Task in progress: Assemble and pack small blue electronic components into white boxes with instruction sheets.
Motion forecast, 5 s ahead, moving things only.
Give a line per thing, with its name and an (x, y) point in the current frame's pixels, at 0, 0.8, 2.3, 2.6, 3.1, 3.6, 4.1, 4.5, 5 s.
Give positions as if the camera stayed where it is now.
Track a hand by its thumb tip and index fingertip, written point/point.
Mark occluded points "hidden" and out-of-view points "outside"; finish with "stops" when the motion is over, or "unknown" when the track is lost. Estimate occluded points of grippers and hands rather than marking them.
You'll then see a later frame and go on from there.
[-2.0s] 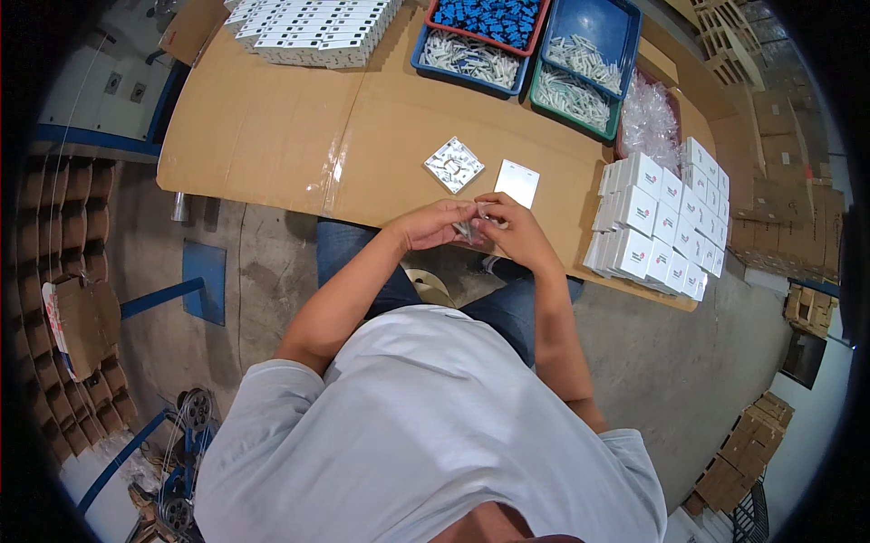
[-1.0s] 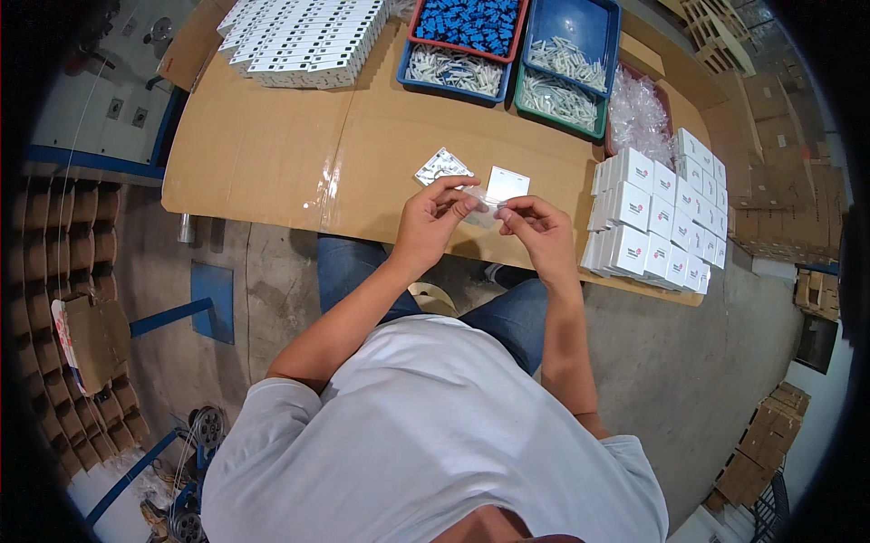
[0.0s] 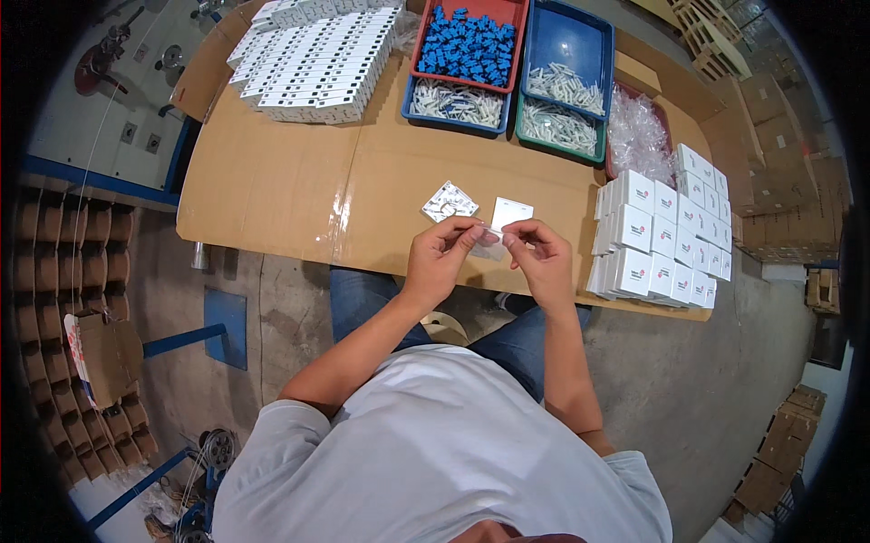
small clear plastic bag of parts: (489, 240) (491, 252) (468, 233) (454, 221) (453, 226) (458, 217) (454, 212) (456, 227) (457, 225)
white plastic box base: (450, 205) (450, 205) (453, 209) (451, 215) (450, 216) (452, 214) (449, 211) (455, 226) (458, 224)
left hand: (477, 230)/(485, 228) (486, 246)/(487, 240) (440, 211)/(436, 197) (439, 231)/(433, 208) (444, 230)/(443, 222) (447, 226)/(445, 219) (442, 219)/(440, 215) (444, 238)/(443, 229) (444, 248)/(445, 231)
right hand: (506, 237)/(507, 230) (501, 249)/(504, 246) (476, 242)/(478, 236) (468, 224)/(467, 216) (464, 229)/(456, 221) (469, 216)/(467, 210) (474, 218)/(465, 215) (475, 234)/(465, 224) (474, 234)/(471, 228)

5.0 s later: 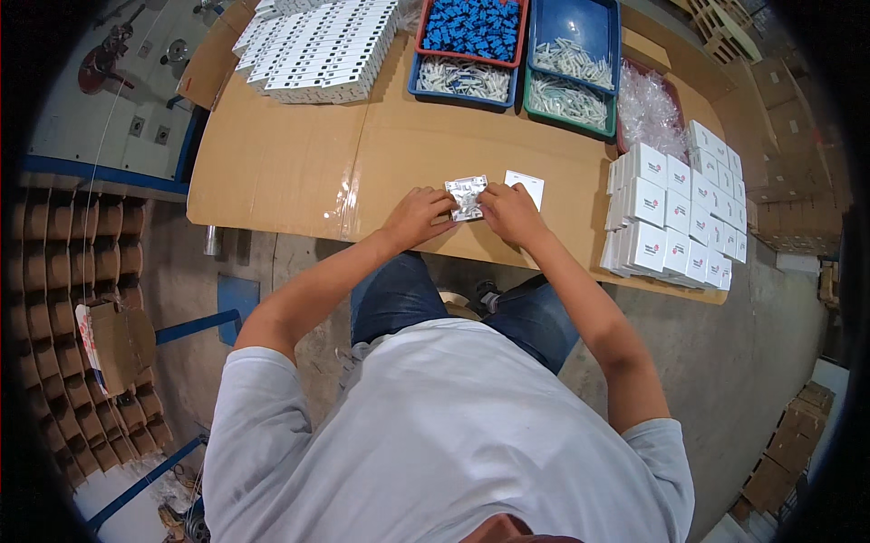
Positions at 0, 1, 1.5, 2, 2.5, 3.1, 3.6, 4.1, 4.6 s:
left hand: (455, 224)/(456, 207) (458, 223)/(461, 211) (467, 225)/(463, 211) (470, 226)/(463, 211) (471, 226)/(467, 211) (471, 226)/(466, 212) (470, 225)/(466, 200) (474, 226)/(459, 178) (476, 229)/(460, 179)
right hand: (486, 210)/(482, 204) (489, 205)/(488, 202) (491, 204)/(499, 203) (498, 199)/(501, 199) (497, 201)/(500, 199) (494, 201)/(499, 200) (500, 207)/(499, 201) (496, 213)/(502, 208) (510, 149)/(513, 148)

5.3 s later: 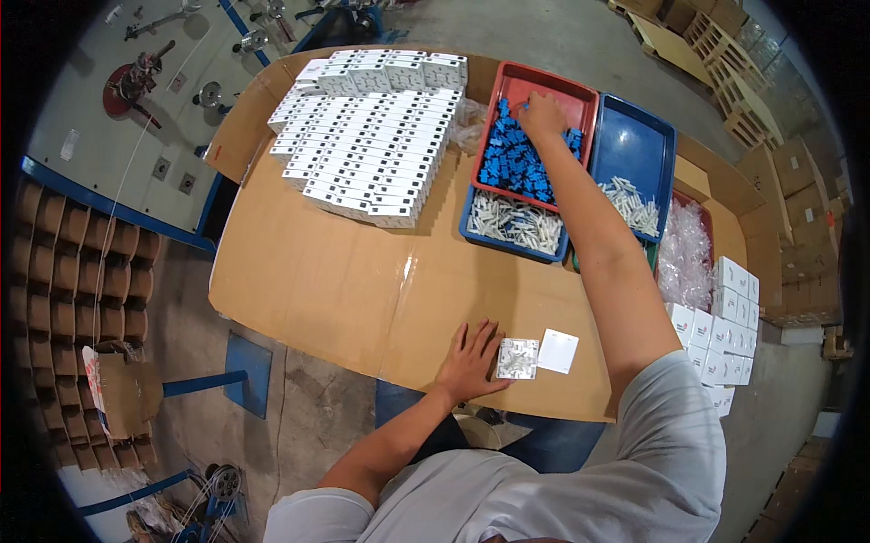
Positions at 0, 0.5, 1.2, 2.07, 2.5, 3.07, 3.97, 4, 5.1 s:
small clear plastic bag of parts: (518, 360) (518, 360) (518, 360) (518, 360) (518, 360) (518, 360) (518, 360) (518, 360) (522, 382)
white plastic box base: (517, 358) (517, 358) (517, 358) (517, 358) (517, 358) (517, 358) (517, 358) (517, 358) (522, 383)
white square box lid: (557, 350) (557, 350) (557, 350) (557, 350) (557, 350) (557, 350) (554, 352) (555, 353) (585, 397)
small blue connector: (523, 107) (527, 120) (577, 296) (522, 338) (507, 339) (508, 339) (505, 340) (505, 340) (542, 372)
left hand: (511, 380)/(499, 332) (510, 380)/(498, 333) (509, 377)/(495, 327) (512, 376)/(500, 328) (512, 376)/(500, 328) (513, 376)/(499, 327) (511, 376)/(499, 329) (512, 376)/(500, 329) (509, 374)/(531, 350)
right hand: (524, 106)/(532, 100) (545, 124)/(536, 116) (599, 301)/(577, 275) (519, 346)/(525, 329) (508, 347)/(510, 329) (510, 347)/(509, 330) (542, 345)/(548, 327) (552, 346)/(559, 327) (600, 377)/(601, 362)

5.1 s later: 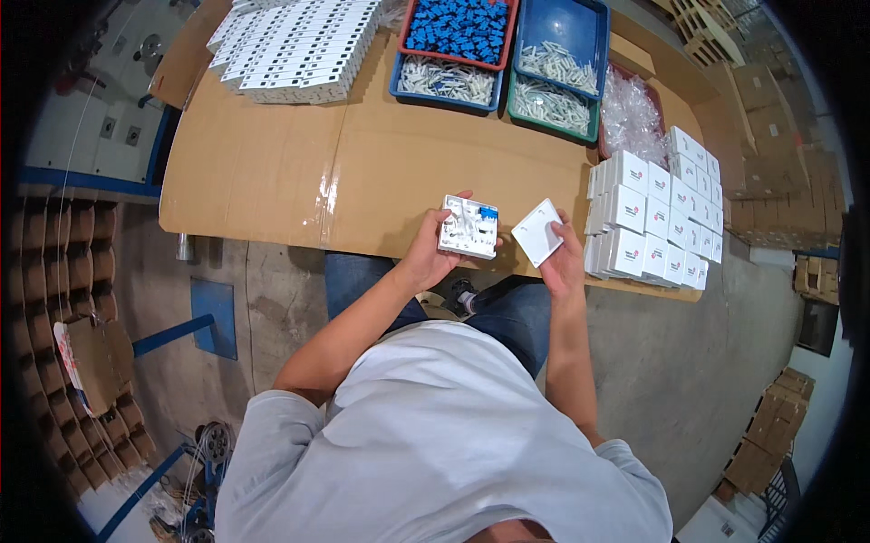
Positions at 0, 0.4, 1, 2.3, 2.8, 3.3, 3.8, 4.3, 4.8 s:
white square box lid: (540, 232) (544, 227) (564, 219) (471, 234) (473, 228) (480, 225) (490, 224) (481, 238) (480, 243)
left hand: (451, 212)/(474, 193) (470, 245)/(479, 199) (437, 194)/(483, 197) (449, 199)/(483, 204) (450, 199)/(483, 203) (451, 200)/(488, 204) (455, 199)/(492, 205) (456, 203)/(491, 208) (456, 209)/(489, 211)
right hand: (555, 221)/(554, 209) (556, 219)/(549, 210) (585, 243)/(566, 189) (466, 263)/(462, 205) (466, 261)/(462, 202) (469, 265)/(480, 189) (478, 262)/(493, 182) (470, 272)/(473, 202) (469, 275)/(465, 214)

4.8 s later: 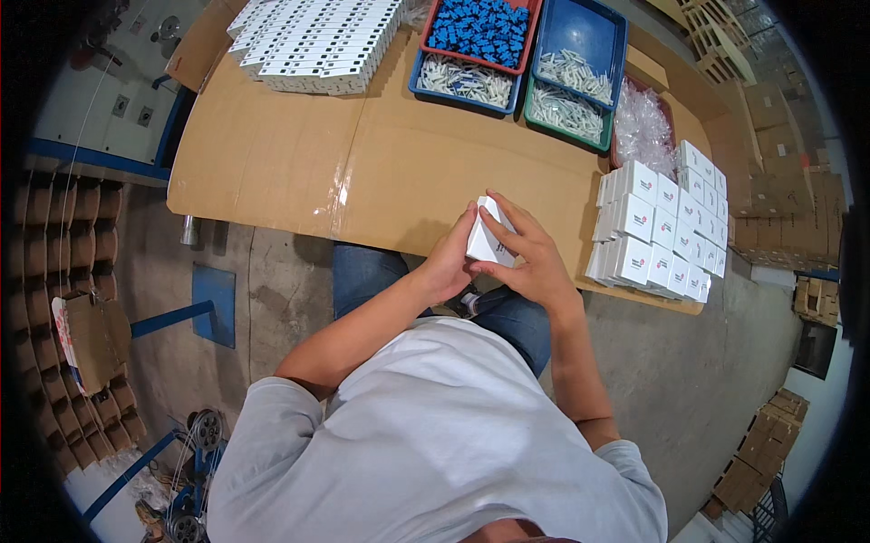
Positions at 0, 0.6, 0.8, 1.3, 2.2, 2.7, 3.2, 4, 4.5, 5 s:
white plastic box base: (484, 232) (481, 234) (492, 230) (508, 219) (506, 233) (507, 215) (507, 213) (387, 73) outside outside
white square box lid: (496, 238) (492, 240) (505, 237) (499, 234) (499, 246) (499, 229) (519, 218) hidden hidden hidden
left hand: (470, 205)/(501, 210) (473, 211)/(502, 220) (499, 228)/(506, 221) (491, 231)/(479, 184) (487, 247)/(488, 224) (487, 230)/(485, 209) (473, 213)/(488, 211) (336, 158)/(320, 147) (343, 164)/(322, 155) (348, 161)/(324, 150)
right hand: (479, 271)/(479, 210) (481, 275)/(476, 222) (484, 274)/(493, 203) (511, 244)/(521, 216) (503, 252)/(506, 233) (505, 236)/(509, 217) (495, 226)/(502, 206) (413, 86)/(417, 78) outside outside

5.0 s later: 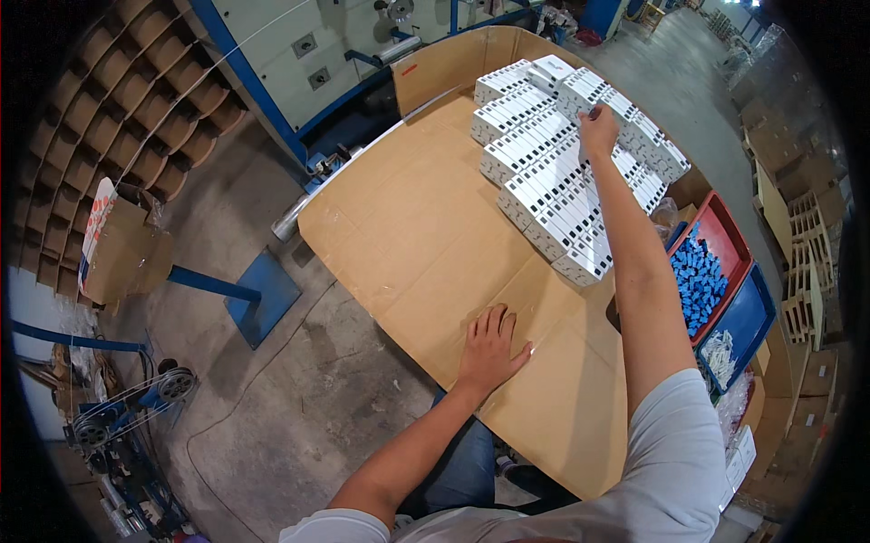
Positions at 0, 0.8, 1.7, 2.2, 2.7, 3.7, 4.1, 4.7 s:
white plastic box base: (586, 125) (587, 120) (620, 134) (620, 134) hidden hidden hidden hidden
closed white box with logo: (709, 518) (709, 518) (709, 518) (709, 518) (709, 518) (687, 528) (689, 528) (659, 537)
left hand: (528, 343)/(512, 314) (528, 344)/(510, 315) (523, 333)/(512, 303) (517, 452)/(512, 447) (510, 430)/(505, 430) (517, 435)/(510, 434) (513, 428)/(505, 428) (555, 504)/(557, 498)
right hand: (580, 111)/(593, 110) (576, 111)/(591, 115) (544, 477)/(551, 469) (542, 480)/(551, 469) (551, 488)/(560, 477) (686, 523)/(671, 525) (686, 531)/(675, 533) outside/(651, 538)

